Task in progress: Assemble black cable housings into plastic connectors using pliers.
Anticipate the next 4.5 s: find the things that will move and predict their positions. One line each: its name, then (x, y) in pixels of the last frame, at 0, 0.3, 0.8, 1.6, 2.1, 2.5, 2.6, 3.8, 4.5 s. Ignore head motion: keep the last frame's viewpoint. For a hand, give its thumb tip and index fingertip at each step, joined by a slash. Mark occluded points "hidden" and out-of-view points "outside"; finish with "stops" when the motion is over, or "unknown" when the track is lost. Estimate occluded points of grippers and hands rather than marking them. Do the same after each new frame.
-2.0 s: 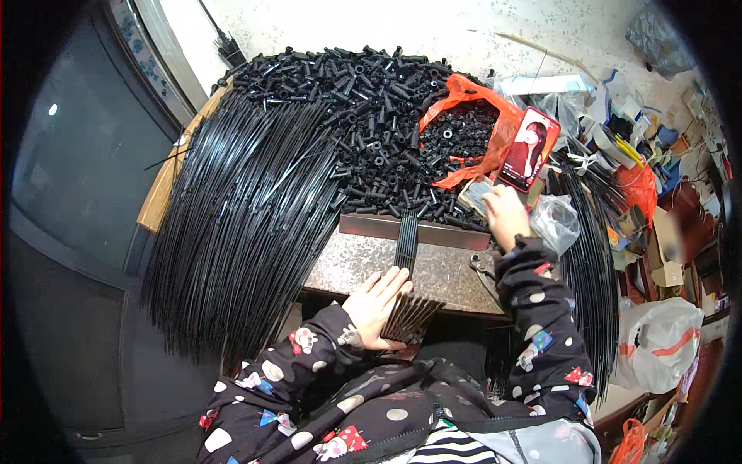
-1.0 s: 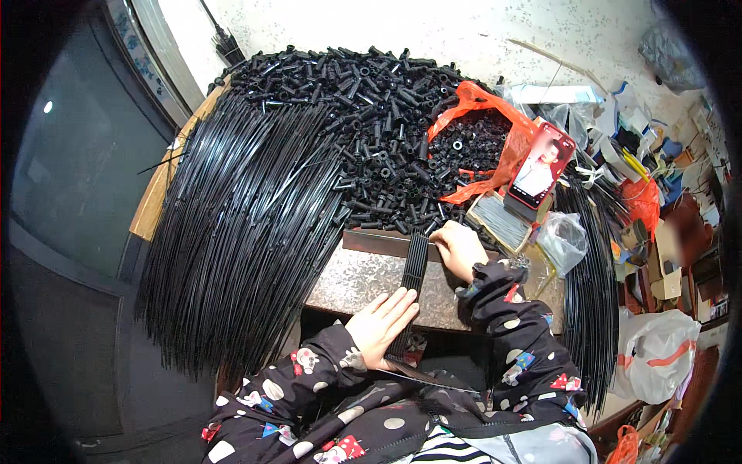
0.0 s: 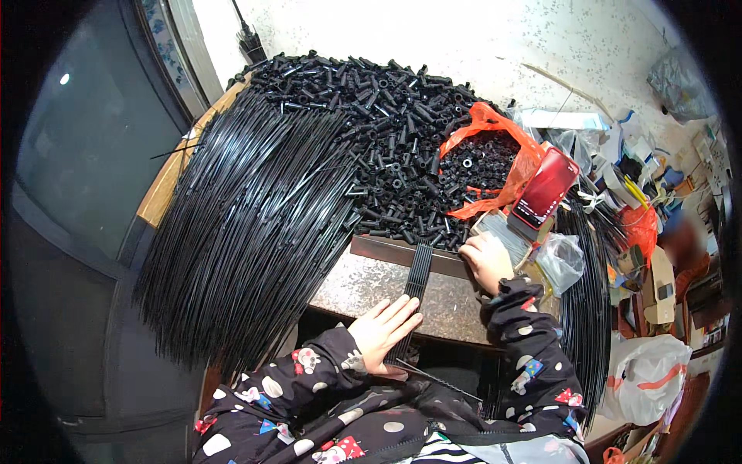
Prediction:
bundle of thin black rods: (414, 292) (416, 292) (412, 300) (414, 301) (414, 301) (415, 302) (412, 302) (480, 305) (407, 387)
left hand: (403, 369)/(418, 314) (401, 372)/(420, 314) (400, 374)/(415, 322) (400, 374)/(416, 323) (400, 373)/(417, 323) (407, 377)/(418, 322) (404, 376)/(415, 323) (426, 314)/(469, 314) (433, 394)/(469, 354)
right hand: (466, 257)/(462, 249) (446, 255)/(441, 248) (507, 244)/(509, 243) (457, 264)/(450, 257) (474, 260)/(468, 254) (444, 260)/(441, 242) (440, 325)/(426, 259) (556, 263)/(540, 254) (431, 317)/(422, 307)

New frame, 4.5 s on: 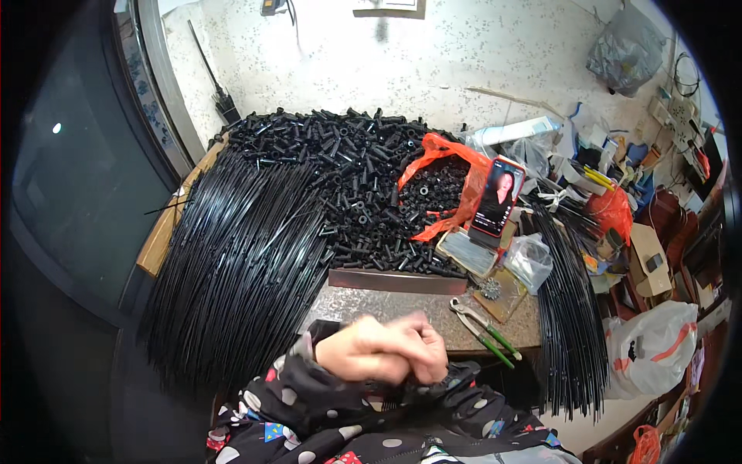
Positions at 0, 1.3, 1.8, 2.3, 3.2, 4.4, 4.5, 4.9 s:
bundle of thin black rods: (392, 392) (398, 403) (389, 421) (389, 422) (387, 419) stops
long black plastic connector: hidden hidden (355, 343) (354, 341) (348, 344) (350, 358) (357, 365) (350, 359)
left hand: (404, 383)/(434, 347) (377, 295)/(369, 284) (381, 352)/(391, 342) (379, 353)/(386, 342) (377, 354)/(383, 340) (381, 363)/(384, 343) (386, 363)/(381, 339) (384, 361)/(383, 346)
right hand: (411, 331)/(401, 324) (420, 341)/(415, 338) (403, 355)/(411, 346) (399, 355)/(408, 345) (393, 356)/(401, 346) (395, 355)/(401, 346) (395, 355)/(403, 346) (393, 355)/(396, 349)

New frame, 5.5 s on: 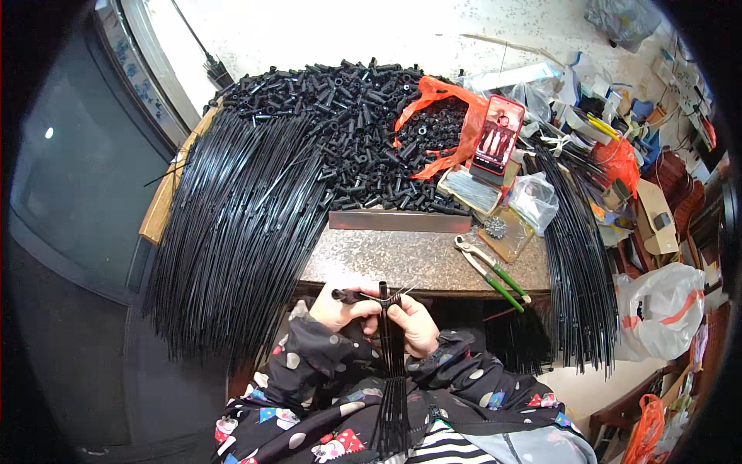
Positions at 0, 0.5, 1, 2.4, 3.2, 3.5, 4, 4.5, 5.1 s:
bundle of thin black rods: (393, 365) (392, 371) (394, 366) (392, 369) (387, 368) (389, 366) (388, 366) (408, 318) (374, 338)
short black plastic connector: (384, 293) (375, 330) hidden hidden hidden hidden hidden hidden hidden
long black plastic connector: (347, 296) (347, 306) (391, 265) (374, 280) (389, 291) (398, 289) (404, 306) (422, 270) (383, 308)
left hand: (377, 306)/(380, 300) (364, 341)/(370, 328) (397, 267)/(419, 277) (382, 295)/(380, 289) (387, 326)/(397, 293) (393, 321)/(392, 292) (383, 321)/(389, 310) (359, 298)/(378, 256) (380, 340)/(385, 312)
right hand: (393, 311)/(373, 297) (387, 340)/(370, 335) (395, 308)/(394, 310) (384, 316)/(386, 317) (398, 316)/(392, 313) (406, 316)/(393, 307) (396, 327)/(386, 325) (409, 302)/(407, 293) (387, 339)/(391, 319)

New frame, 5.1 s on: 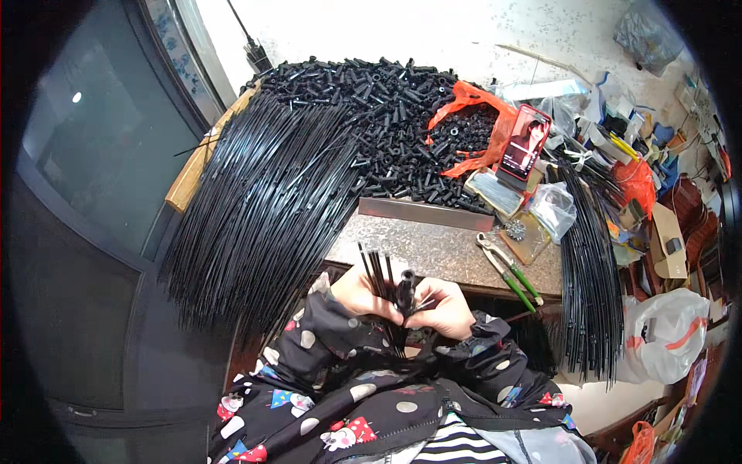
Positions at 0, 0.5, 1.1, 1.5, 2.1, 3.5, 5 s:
bundle of thin black rods: (394, 319) (398, 293) (391, 293) (395, 267) (399, 250) (365, 238) (374, 250)
green-handled pliers: (506, 268) (506, 268) (506, 268) (506, 268) (480, 271) (441, 292) (436, 305)
long black plastic connector: (406, 291) (401, 254) (394, 269) (399, 243) (405, 243) (383, 222) (379, 233)
left hand: (400, 322)/(407, 295) (413, 299)/(410, 277) (416, 294)/(411, 288) (422, 275)/(424, 264) (442, 285)/(431, 210) (418, 318)/(385, 262) (428, 264)/(414, 239)
right hand: (406, 322)/(412, 303) (402, 295)/(417, 281) (400, 294)/(416, 275) (417, 281)/(424, 273) (489, 315)/(489, 306) (455, 325)/(457, 285) (434, 336)/(431, 320)

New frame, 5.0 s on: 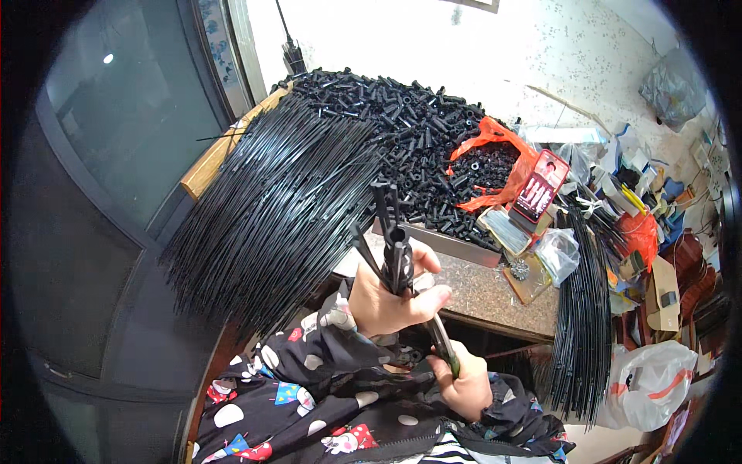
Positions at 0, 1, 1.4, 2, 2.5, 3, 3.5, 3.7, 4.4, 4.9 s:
bundle of thin black rods: (393, 273) (374, 265) (407, 261) (392, 262) (402, 268) (405, 272) (401, 262) (403, 264) (414, 276) (453, 298)
green-handled pliers: (438, 332) (458, 297) (438, 335) (457, 307) (462, 314) (446, 339) (459, 293) (529, 252) (527, 264) (539, 274)
long black plastic connector: (400, 258) (379, 234) (419, 244) (403, 246) (417, 263) (418, 259) (401, 248) (403, 253) (419, 270) (465, 291)
left hand: (442, 294)/(432, 268) (384, 279)/(393, 271) (432, 273)/(437, 263) (443, 306)/(426, 259) (446, 326)/(429, 272) (453, 313)/(427, 284) (445, 285)/(429, 255) (449, 281)/(434, 250) (453, 304)/(444, 275) (490, 328)/(481, 276)
right hand: (433, 360)/(432, 345) (508, 333)/(507, 319) (431, 390)/(421, 351) (475, 336)/(486, 304) (478, 330)/(493, 302) (451, 376)/(433, 341) (445, 330)/(448, 329) (528, 280)/(533, 269) (526, 278)/(534, 269) (474, 311)/(487, 301)

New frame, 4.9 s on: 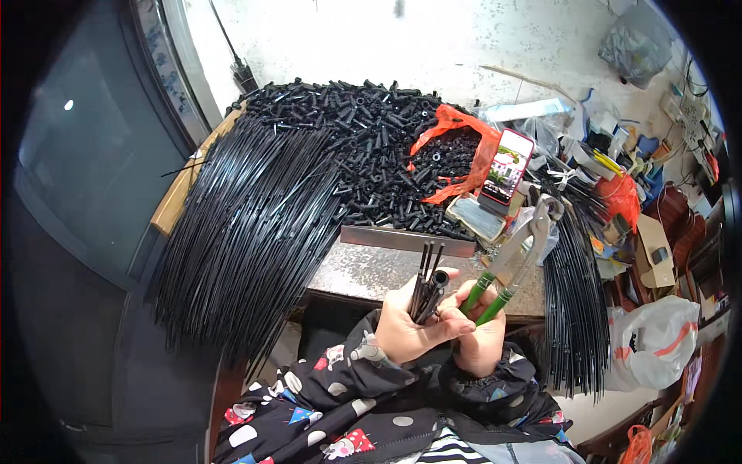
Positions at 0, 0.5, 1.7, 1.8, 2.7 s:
bundle of thin black rods: (422, 302) (406, 310) (363, 288) (367, 286) (338, 281)
green-handled pliers: (510, 262) (500, 277) (422, 345) (429, 339) (400, 326)
long black plastic connector: (434, 292) (415, 299) (369, 274) (373, 272) (345, 286)
left hand: (465, 327)/(449, 274) (451, 337)/(436, 276) (411, 308)/(397, 284) (410, 301)/(395, 283) (394, 289)/(377, 269)
right hand: (445, 312)/(457, 299) (429, 318)/(444, 303) (436, 370)/(413, 339) (441, 369)/(422, 346) (412, 357)/(409, 316)

